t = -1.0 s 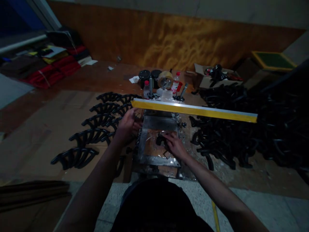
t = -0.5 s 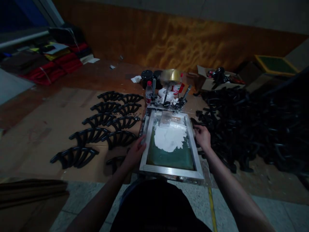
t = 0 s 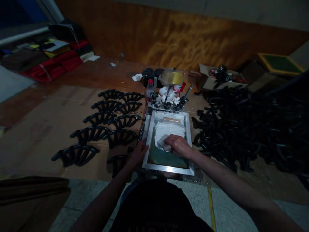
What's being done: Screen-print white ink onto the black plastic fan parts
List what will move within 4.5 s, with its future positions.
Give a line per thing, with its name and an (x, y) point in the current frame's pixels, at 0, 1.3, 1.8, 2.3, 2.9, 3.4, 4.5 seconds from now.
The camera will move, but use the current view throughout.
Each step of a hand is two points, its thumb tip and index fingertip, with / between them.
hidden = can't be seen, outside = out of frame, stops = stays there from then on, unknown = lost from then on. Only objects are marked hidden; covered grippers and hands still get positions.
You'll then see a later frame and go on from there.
aluminium screen printing frame: (169, 142) (183, 111) (183, 111) (183, 111) (170, 142) (169, 141) (183, 110)
small ink-covered squeegee: (164, 143) (172, 97) (172, 97) (172, 97) (172, 97) (163, 143) (172, 97)
black plastic fan part: hidden (165, 139) (99, 164) (102, 163) (105, 162) stops
black plastic fan part: hidden hidden (197, 140) (162, 139) hidden hidden (164, 139)
left hand: (147, 145)/(146, 139) (158, 133)/(162, 136) (106, 165)/(104, 164) unknown
right hand: (170, 144)/(165, 144) (166, 143)/(166, 142) (200, 139)/(194, 137) (166, 142)/(160, 139) (190, 121)/(192, 115) (171, 145)/(166, 144) (171, 140)/(172, 139)

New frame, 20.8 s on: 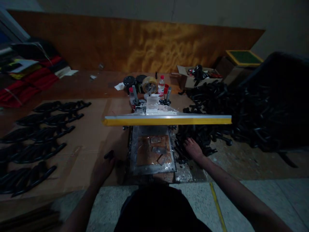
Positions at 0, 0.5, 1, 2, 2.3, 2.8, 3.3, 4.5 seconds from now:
aluminium screen printing frame: (162, 117) (165, 116) (159, 145) (160, 147) (166, 130) (163, 116) (163, 116) (158, 146)
small ink-covered squeegee: (152, 104) (152, 104) (152, 104) (149, 125) (151, 106) (151, 106) (151, 106) (148, 134)
black plastic fan part: (183, 141) (151, 145) hidden hidden hidden hidden hidden (103, 164)
left hand: (114, 158)/(115, 160) (119, 116)/(128, 118) (136, 152)/(135, 144) (136, 149)/(135, 143) (123, 127)/(131, 125) unknown
right hand: (187, 145)/(183, 146) (153, 146)/(152, 144) (170, 123)/(170, 116) (154, 126)/(152, 117) (181, 113)/(181, 114) (153, 153)/(151, 153) unknown

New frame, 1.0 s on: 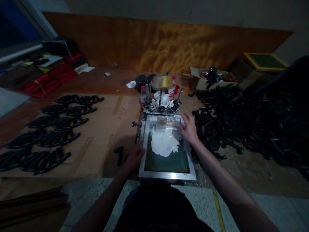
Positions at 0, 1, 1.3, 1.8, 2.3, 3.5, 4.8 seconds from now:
aluminium screen printing frame: (166, 145) (166, 147) (175, 130) (172, 116) (172, 116) (165, 146) (172, 118)
small ink-covered squeegee: (162, 123) (161, 124) (165, 105) (165, 105) (165, 105) (158, 133) (166, 104)
left hand: (144, 148)/(143, 141) (144, 146)/(143, 140) (135, 123)/(142, 122) unknown
right hand: (179, 124)/(179, 117) (163, 125)/(162, 116) (191, 115)/(190, 116) (160, 152)/(158, 151) unknown

